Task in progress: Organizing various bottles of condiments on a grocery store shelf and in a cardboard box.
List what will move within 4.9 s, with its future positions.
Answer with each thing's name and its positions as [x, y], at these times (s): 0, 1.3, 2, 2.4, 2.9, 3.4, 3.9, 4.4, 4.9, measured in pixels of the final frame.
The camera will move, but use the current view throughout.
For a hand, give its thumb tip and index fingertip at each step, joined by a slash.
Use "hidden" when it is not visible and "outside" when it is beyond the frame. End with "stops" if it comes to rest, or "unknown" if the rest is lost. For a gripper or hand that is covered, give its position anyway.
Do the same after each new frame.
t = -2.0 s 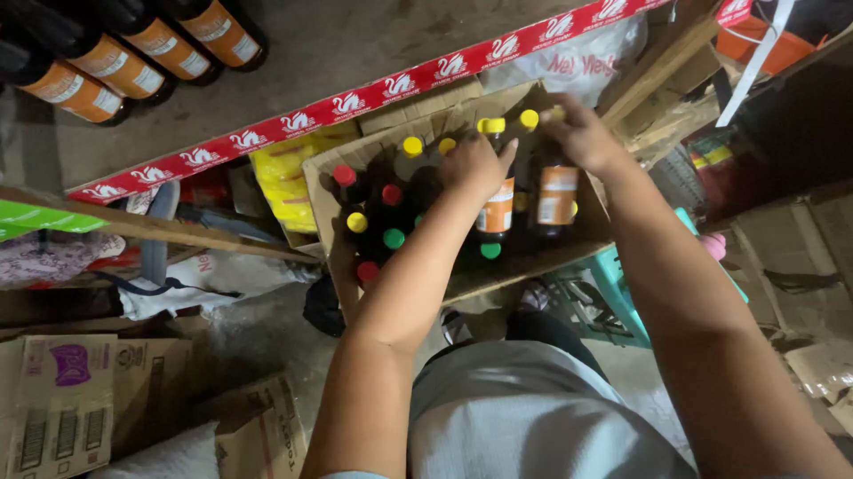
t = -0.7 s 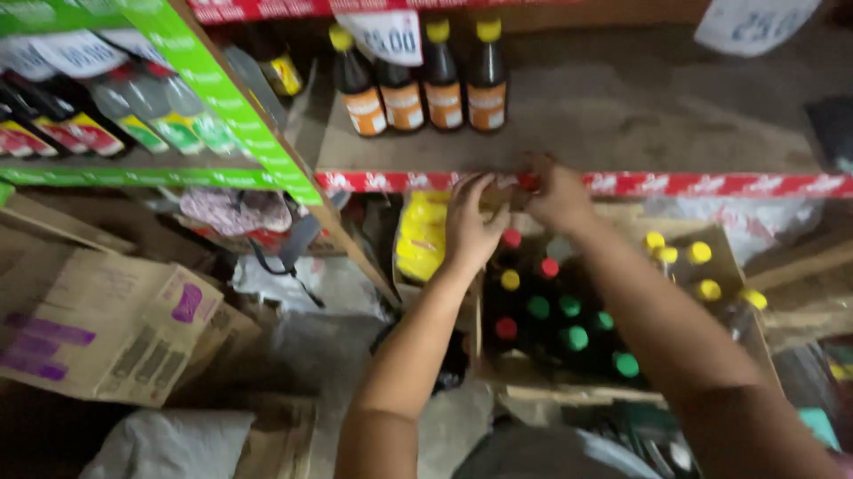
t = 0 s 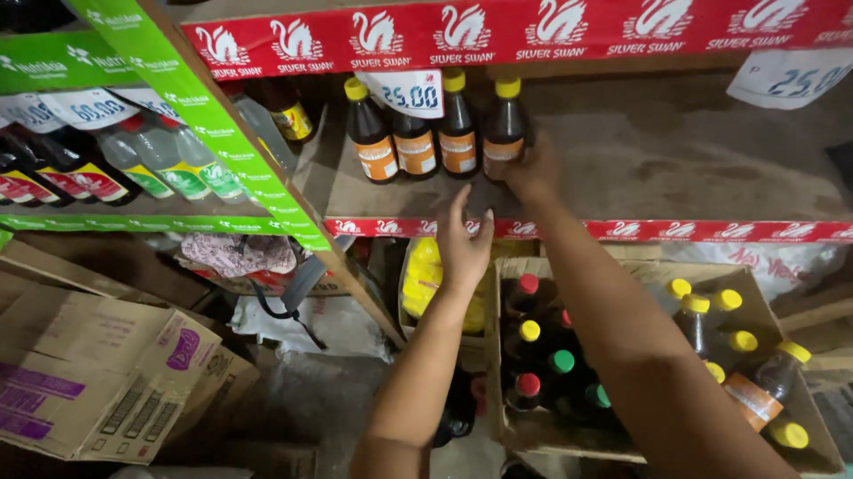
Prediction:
yellow-capped bottle with orange label: [457, 136] [486, 292] [538, 312] [531, 327] [531, 357] [550, 373] stops
yellow-capped bottle with orange label: [504, 138] [567, 236] [623, 312] [609, 315] [547, 289] [543, 284] [583, 284] stops
yellow-capped bottle with orange label: [413, 141] [413, 141] [413, 141] [413, 141] [413, 141] [413, 141] [413, 141] [413, 141] [431, 133]
left hand: [490, 212]/[466, 186] [510, 292]/[485, 270] [556, 300]/[510, 280] [541, 314]/[495, 295] [538, 354]/[503, 311] [543, 330]/[512, 295] [477, 307]/[461, 278] [407, 249]/[389, 229] [415, 174]/[368, 155]
right hand: [487, 165]/[517, 140] [562, 254]/[573, 214] [627, 321]/[637, 279] [597, 341]/[610, 279] [551, 302]/[551, 263] [553, 292]/[553, 260] [480, 300]/[475, 273] [435, 245]/[429, 207] [433, 187]/[463, 133]

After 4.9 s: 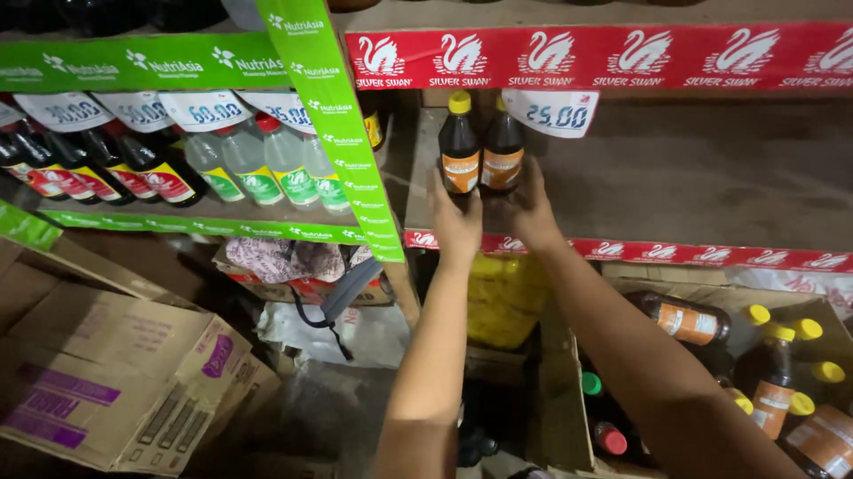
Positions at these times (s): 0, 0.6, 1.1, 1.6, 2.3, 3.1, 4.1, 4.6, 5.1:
yellow-capped bottle with orange label: [458, 153] [460, 168] [531, 282] [671, 339] [637, 344] [634, 357] [724, 357] [725, 376] [737, 394]
yellow-capped bottle with orange label: [503, 150] [504, 166] [592, 288] [744, 340] [776, 356] [756, 348] [786, 352] [792, 353] [801, 361]
left hand: [477, 191]/[432, 167] [479, 192]/[451, 169] [550, 307]/[528, 276] [680, 359]/[640, 305] [642, 355]/[593, 318] [637, 377]/[631, 341] [694, 350]/[723, 311] [727, 338]/[723, 294] [723, 365]/[721, 323]
right hand: [491, 205]/[527, 154] [483, 201]/[509, 165] [569, 333]/[567, 276] [724, 369]/[746, 318] [752, 379]/[790, 342] [727, 400]/[721, 350] [748, 406]/[771, 345] [744, 405]/[776, 350] [757, 402]/[772, 378]

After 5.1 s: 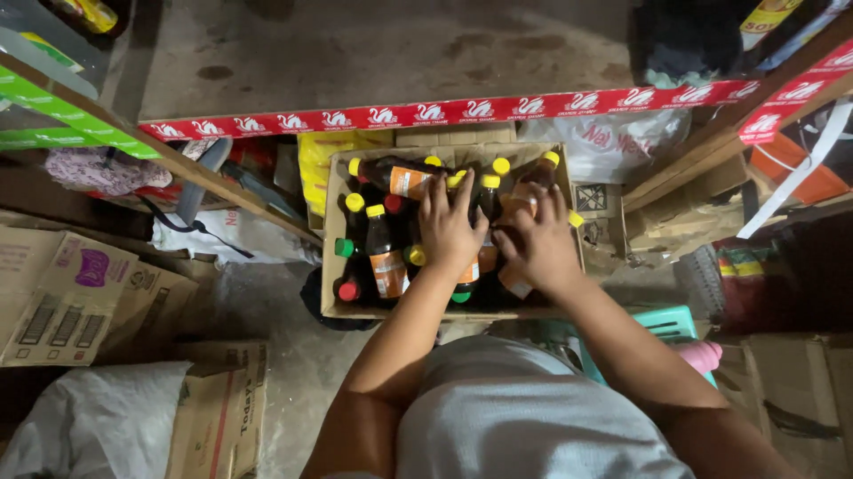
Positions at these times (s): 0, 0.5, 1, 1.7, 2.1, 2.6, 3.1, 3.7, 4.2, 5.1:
yellow-capped bottle with orange label: [461, 233] [467, 223] [463, 222] [505, 201] stops
dark blue and orange cleaning rag: [686, 44] [686, 44] [659, 43] [339, 80] [377, 36] [327, 73] [214, 84] [208, 186] [308, 172] [571, 212]
left hand: [480, 209]/[470, 170] [494, 217]/[492, 186] [491, 220]/[487, 185] [389, 221]/[368, 186] [350, 219]/[325, 188] [322, 230]/[293, 200] [281, 242]/[253, 217] [257, 227]/[241, 217] [289, 183]/[300, 166] [544, 195]/[544, 203]
right hand: [498, 238]/[515, 215] [546, 195]/[569, 152] [606, 76]/[632, 53] [332, 136]/[339, 110] [388, 84]/[382, 48] [319, 109]/[320, 77] [232, 121]/[220, 79] [236, 185]/[229, 172] [346, 150]/[330, 154] [612, 222]/[601, 220]

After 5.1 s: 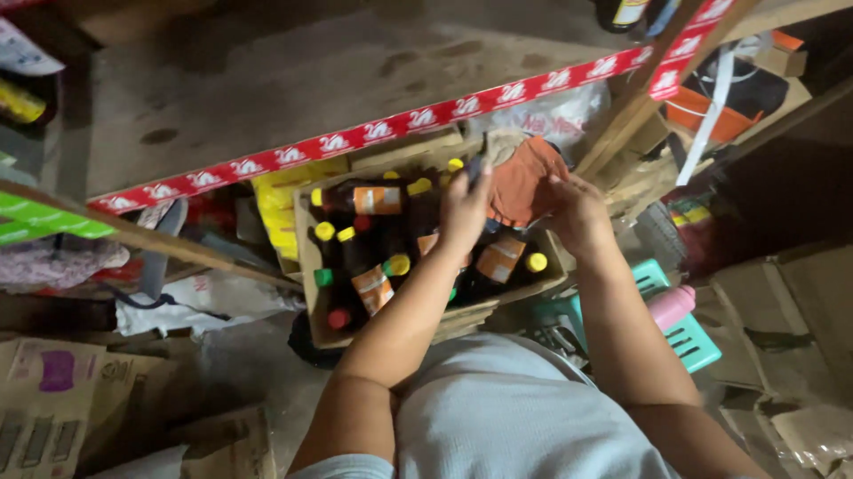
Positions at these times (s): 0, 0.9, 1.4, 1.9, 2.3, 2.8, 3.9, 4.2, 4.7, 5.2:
dark blue and orange cleaning rag: [517, 180] [548, 153] [552, 133] [544, 125] [551, 133] [526, 101] [492, 137] [486, 130] [479, 120] [480, 124]
left hand: [489, 172]/[491, 180] [541, 152]/[532, 148] [491, 161]/[473, 142] [517, 194]/[496, 156] [504, 210]/[500, 158] [510, 215]/[500, 162] [510, 216]/[501, 163] [511, 215]/[501, 164] [512, 218]/[500, 162] [507, 223]/[479, 165]
right hand: [555, 178]/[545, 180] [565, 178]/[591, 126] [565, 142]/[563, 119] [560, 134]/[561, 121] [560, 135]/[562, 127] [534, 95]/[535, 88] [530, 119]/[520, 108] [506, 137]/[503, 116] [488, 142]/[485, 128] [529, 180]/[529, 159]

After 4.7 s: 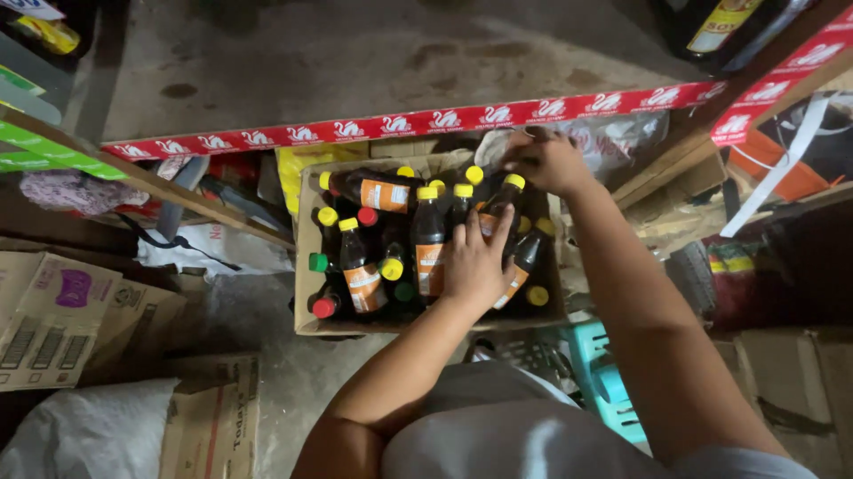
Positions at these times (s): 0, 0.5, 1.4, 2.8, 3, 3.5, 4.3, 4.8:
yellow-capped bottle with orange label: [375, 192] [375, 192] [375, 192] [390, 219] [380, 220] [369, 214] [373, 201] [376, 193]
red-capped Glorlite bottle with yellow and red label: hidden hidden hidden hidden [337, 192] [322, 180] [311, 190] [404, 199]
left hand: [510, 263]/[509, 204] [503, 266]/[487, 200] [312, 255]/[295, 229] [370, 201]/[376, 191] [338, 192]/[333, 169] [322, 162]/[299, 140] [280, 139]/[282, 113] [367, 230]/[365, 225]
right hand: [510, 174]/[511, 158] [539, 227]/[546, 206] [378, 261]/[367, 240] [373, 226]/[371, 195] [374, 237]/[357, 204] [362, 237]/[347, 203] [315, 229]/[321, 171] [398, 221]/[404, 190]

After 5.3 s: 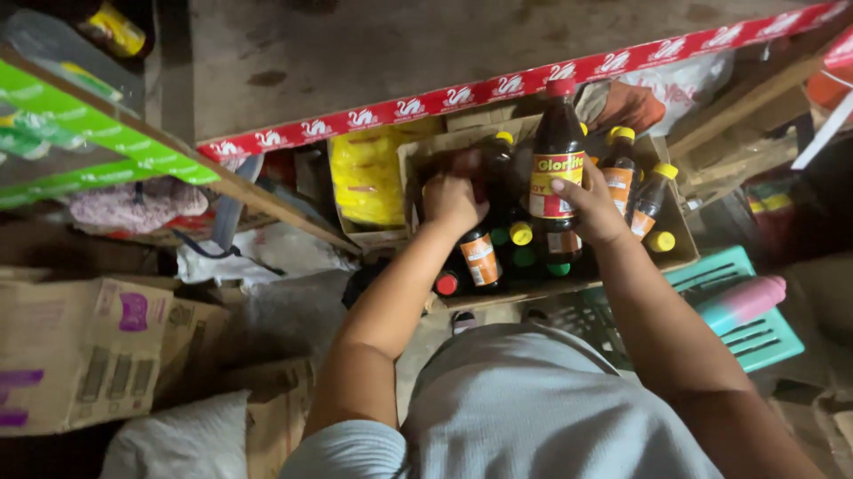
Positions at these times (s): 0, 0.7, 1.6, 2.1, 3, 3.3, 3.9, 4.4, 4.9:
red-capped Glorlite bottle with yellow and red label: [556, 162] [555, 158] [785, 1] outside outside outside outside outside hidden
red-capped bottle with yellow and white swan label: [460, 186] [471, 186] [787, 97] outside outside outside outside [696, 73] [562, 107]
left hand: [475, 197]/[470, 184] [483, 177]/[472, 155] [770, 29]/[752, 10] [845, 17]/outside outside outside outside [697, 122]/[652, 78] [559, 136]/[530, 115]
right hand: [555, 182]/[552, 156] [553, 175]/[555, 149] [772, 24]/outside outside [835, 87]/outside [839, 103]/outside [814, 107]/outside [659, 140]/[685, 68] [552, 166]/[556, 96]

